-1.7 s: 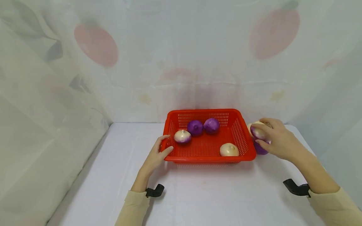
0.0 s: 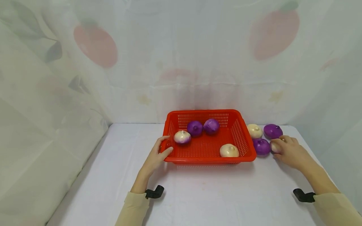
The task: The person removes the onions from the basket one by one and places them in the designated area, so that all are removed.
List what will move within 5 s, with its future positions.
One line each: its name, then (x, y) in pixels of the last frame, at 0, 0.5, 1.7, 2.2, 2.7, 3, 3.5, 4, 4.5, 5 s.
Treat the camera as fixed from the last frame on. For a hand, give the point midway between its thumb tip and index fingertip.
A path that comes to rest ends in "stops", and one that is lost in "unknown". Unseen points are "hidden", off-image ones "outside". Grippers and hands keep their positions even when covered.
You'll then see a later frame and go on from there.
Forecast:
left hand: (167, 143) (166, 143) (166, 143) (167, 143) (166, 143) (167, 143) (165, 141) (175, 133) (183, 137) (185, 141)
right hand: (271, 149) (272, 141) (245, 142) (242, 146) stops

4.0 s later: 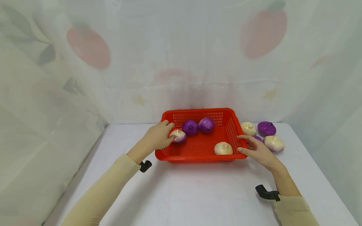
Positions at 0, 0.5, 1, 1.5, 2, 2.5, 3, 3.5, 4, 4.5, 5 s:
white onion with purple base: (178, 136) (178, 136) (178, 137) (179, 136) (177, 134) (168, 127) (157, 120) (150, 121) (151, 127) (152, 130) (152, 131)
left hand: (170, 133) (178, 136) (180, 140) (180, 139) (178, 138) (168, 130) (157, 123) (149, 123) (151, 128) (154, 131) (154, 129)

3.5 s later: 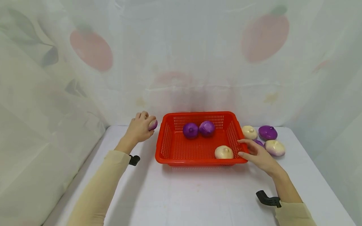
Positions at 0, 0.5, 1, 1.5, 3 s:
white onion with purple base: (150, 124) (152, 129) (152, 133) stops
left hand: (150, 125) (152, 130) (155, 133) (155, 131) (170, 115)

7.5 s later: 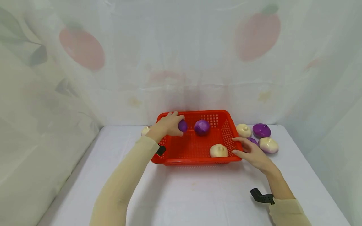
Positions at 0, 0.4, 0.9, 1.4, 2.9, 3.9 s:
dark purple onion: (180, 126) (173, 121) (158, 118) (142, 120) (132, 131) (132, 133)
left hand: (180, 127) (173, 122) (156, 118) (141, 120) (130, 131) (129, 129)

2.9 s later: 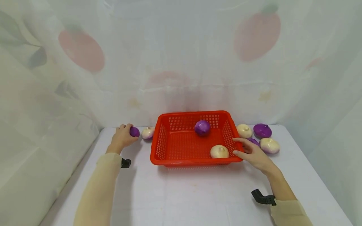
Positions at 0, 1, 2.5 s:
left hand: (130, 132) (130, 130) (171, 112)

